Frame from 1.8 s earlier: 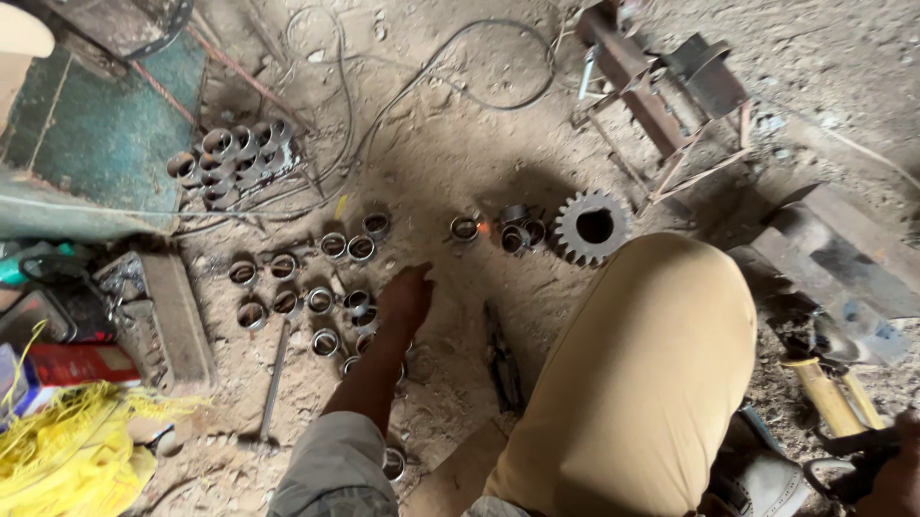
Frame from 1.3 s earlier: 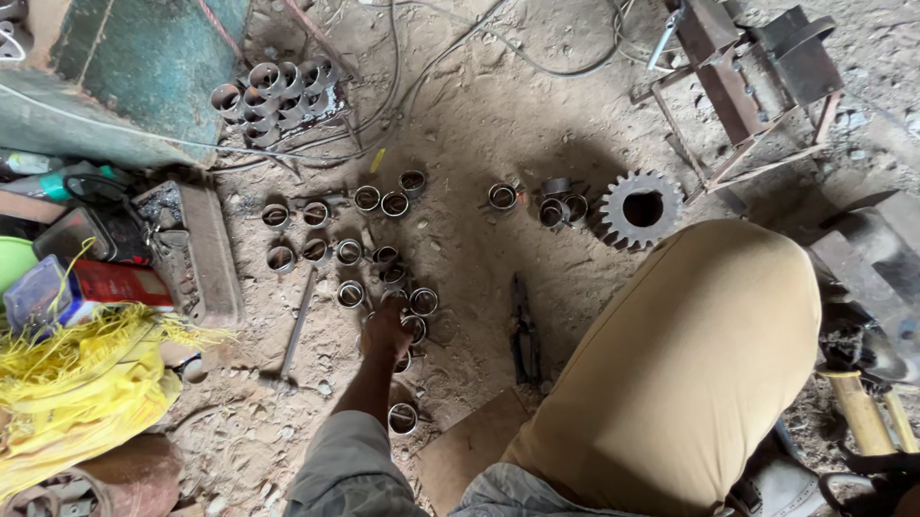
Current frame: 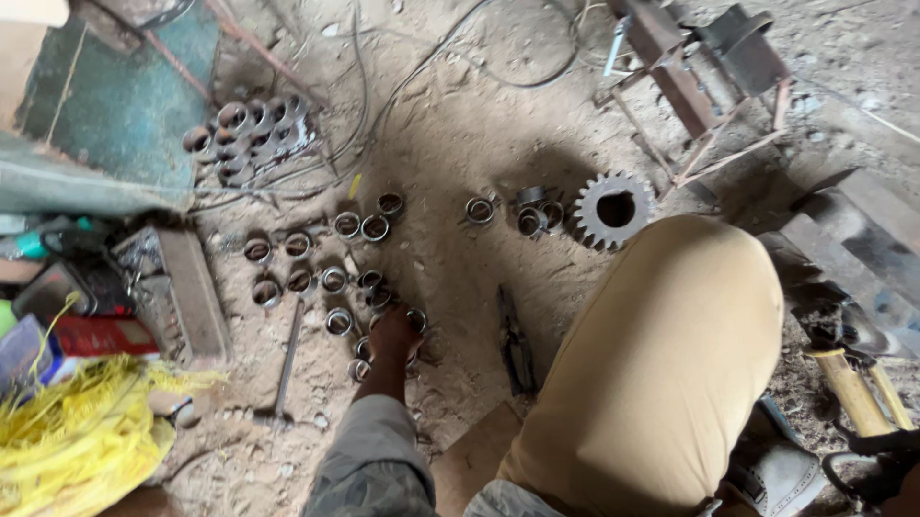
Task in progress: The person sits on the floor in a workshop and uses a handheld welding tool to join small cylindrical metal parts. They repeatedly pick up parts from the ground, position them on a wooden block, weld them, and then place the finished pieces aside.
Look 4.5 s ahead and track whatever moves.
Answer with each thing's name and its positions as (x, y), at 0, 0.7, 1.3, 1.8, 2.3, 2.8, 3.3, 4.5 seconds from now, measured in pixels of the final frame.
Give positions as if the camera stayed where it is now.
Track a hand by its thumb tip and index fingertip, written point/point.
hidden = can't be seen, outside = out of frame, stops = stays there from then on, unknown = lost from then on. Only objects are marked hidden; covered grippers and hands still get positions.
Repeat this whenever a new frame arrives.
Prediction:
short steel cylinder with cross pin: hidden hidden (849, 196) outside outside outside outside outside
left hand: (420, 335)/(409, 311) (452, 289)/(434, 261) (811, 242)/(873, 142) outside outside outside outside outside
right hand: (900, 412)/outside outside outside outside outside outside outside outside

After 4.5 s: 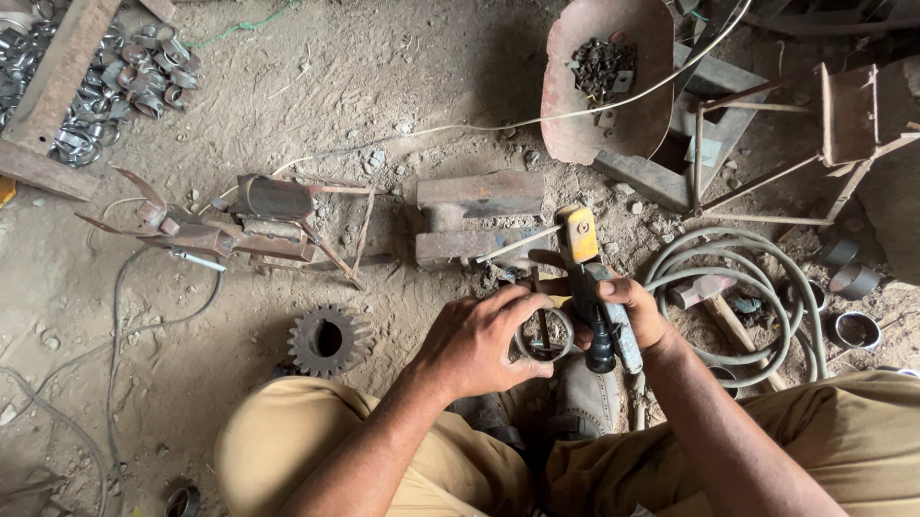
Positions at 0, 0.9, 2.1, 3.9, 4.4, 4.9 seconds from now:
yellow and black welding electrode holder: (589, 283) (615, 253) (629, 252) (601, 273) stops
short steel cylinder with cross pin: (543, 335) (519, 305) (506, 237) stops
left hand: (546, 377)/(542, 302) (536, 336)/(513, 275) (516, 256)/(482, 220) (487, 231)/(484, 227) (494, 246)/(487, 219) (513, 250)/(495, 209)
right hand: (607, 289)/(558, 289) (611, 242)/(589, 240) (606, 238)/(611, 244) (576, 267)/(571, 280) (573, 269)/(578, 271) (581, 262)/(583, 265)

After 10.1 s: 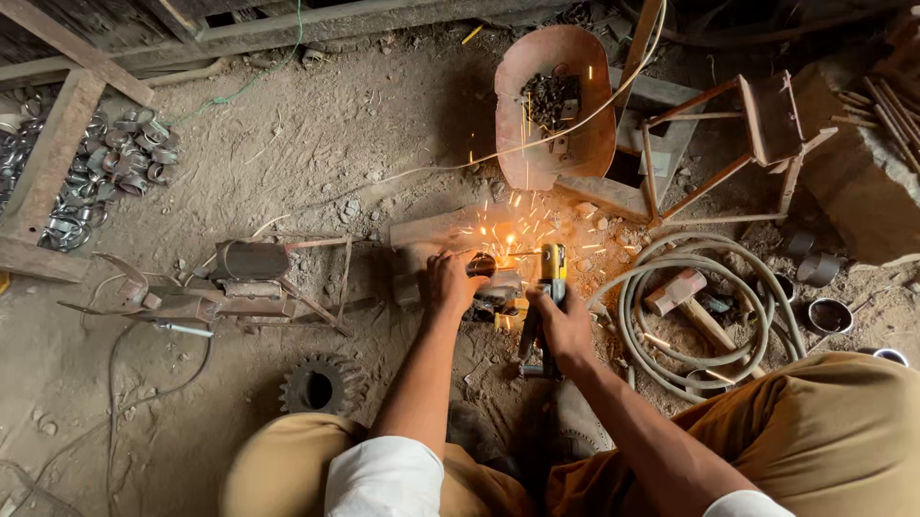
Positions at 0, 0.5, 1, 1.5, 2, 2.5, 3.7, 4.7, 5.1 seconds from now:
short steel cylinder with cross pin: (480, 266) (482, 266) (481, 266) (482, 266) (480, 266) (477, 267) (482, 265) (472, 253) (467, 251)
left hand: (488, 278)/(473, 248) (486, 284)/(472, 251) (487, 266)/(478, 250) (488, 280)/(474, 248) (488, 283)/(473, 250) (476, 271)/(471, 252) (488, 282)/(477, 255) (467, 261)/(462, 268) (447, 244)/(449, 244)
right hand: (532, 292)/(538, 294) (526, 297)/(534, 297) (523, 299)/(532, 300) (534, 291)/(542, 290) (522, 296)/(540, 290) (519, 303)/(536, 299) (541, 282)/(554, 283) (533, 288)/(548, 290) (533, 288)/(547, 287)

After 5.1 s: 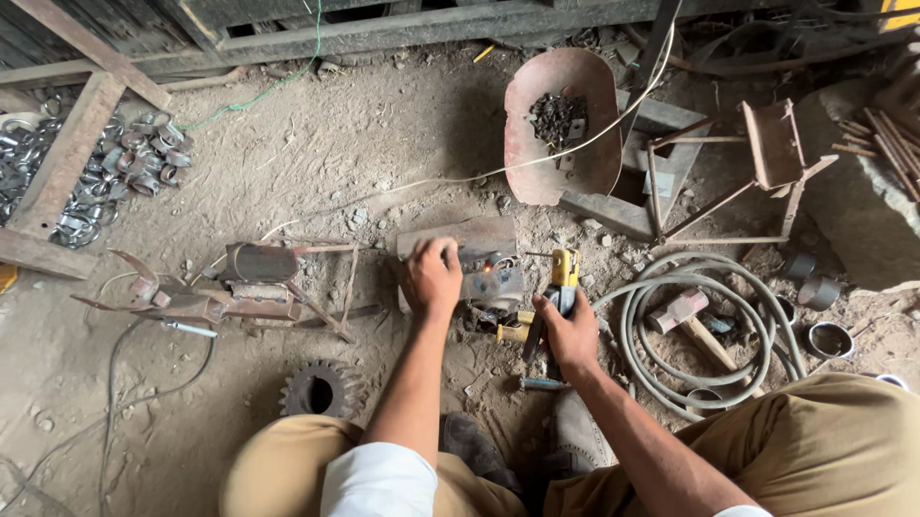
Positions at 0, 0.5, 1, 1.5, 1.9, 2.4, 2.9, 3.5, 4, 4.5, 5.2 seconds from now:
yellow and black welding electrode holder: (558, 297) (578, 294) (581, 293) (582, 293) (585, 293) (583, 289) (582, 293) (574, 295) (568, 298) (568, 296) (562, 302)
short steel cylinder with cross pin: (473, 263) (495, 260) (503, 269) (503, 271) (512, 268) (497, 261) (488, 272) (489, 270) (489, 279) stops
left hand: (454, 255)/(456, 255) (490, 254)/(484, 255) (499, 255)/(487, 257) (514, 254)/(499, 262) (525, 251)/(506, 254) (486, 260)/(493, 259) (310, 241)/(323, 267) (502, 289)/(480, 216) (495, 298)/(484, 227) (502, 301)/(486, 229) (465, 273)/(465, 241)
right hand: (538, 301)/(552, 301) (556, 293)/(566, 298) (561, 293)/(570, 296) (563, 292)/(571, 294) (565, 292)/(573, 294) (562, 287)/(572, 290) (557, 295)/(571, 299) (551, 295)/(565, 297) (544, 301)/(560, 303) (545, 301)/(559, 303) (541, 308)/(556, 307)

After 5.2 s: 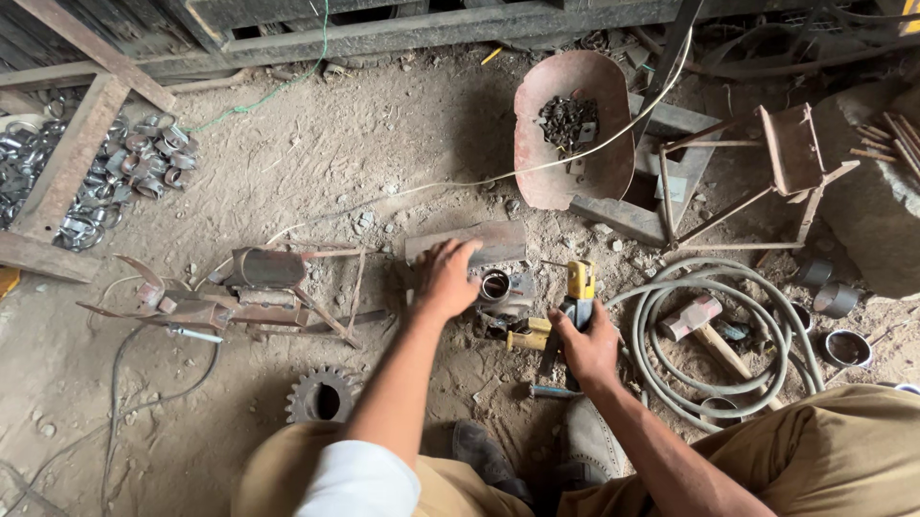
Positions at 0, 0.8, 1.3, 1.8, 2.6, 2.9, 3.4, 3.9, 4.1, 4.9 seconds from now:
yellow and black welding electrode holder: (575, 309) (557, 328) (552, 328) (552, 327) (551, 328) (550, 328) (551, 325) (554, 323) (552, 323) (545, 333)
left hand: (475, 278)/(475, 245) (453, 314)/(470, 309) (485, 346)/(481, 331) (481, 350)/(493, 300) (485, 349)/(493, 297) (484, 349)/(493, 299) (489, 347)/(491, 306) (492, 352)/(491, 299) (494, 351)/(492, 298) (495, 347)/(502, 314)
right hand: (553, 315)/(568, 313) (538, 334)/(553, 330) (530, 334)/(549, 335) (531, 334)/(549, 332) (530, 335)/(547, 331) (531, 335)/(548, 329) (533, 334)/(549, 329) stops

